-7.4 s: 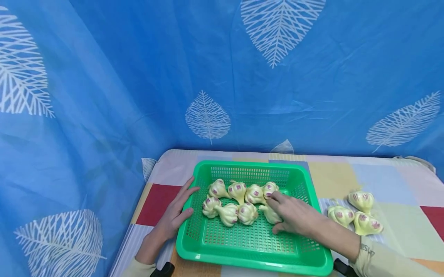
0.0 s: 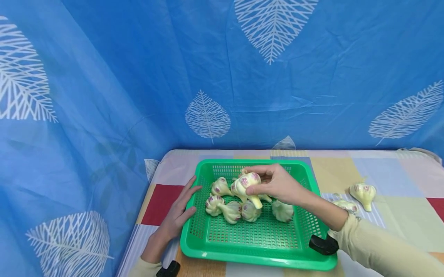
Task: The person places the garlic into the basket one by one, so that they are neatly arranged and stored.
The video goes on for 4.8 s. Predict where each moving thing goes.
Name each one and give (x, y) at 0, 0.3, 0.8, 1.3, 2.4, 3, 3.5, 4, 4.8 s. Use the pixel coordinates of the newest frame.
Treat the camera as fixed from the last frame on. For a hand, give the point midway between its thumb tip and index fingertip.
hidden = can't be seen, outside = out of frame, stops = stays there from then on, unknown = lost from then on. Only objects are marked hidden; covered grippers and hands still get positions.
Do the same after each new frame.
garlic bulb with purple marks: (246, 186) (230, 205) (215, 226) (213, 235) (219, 230) stops
right hand: (246, 182) (226, 202) (210, 228) (210, 240) (219, 207) (241, 187) (283, 176) (337, 172) (396, 189)

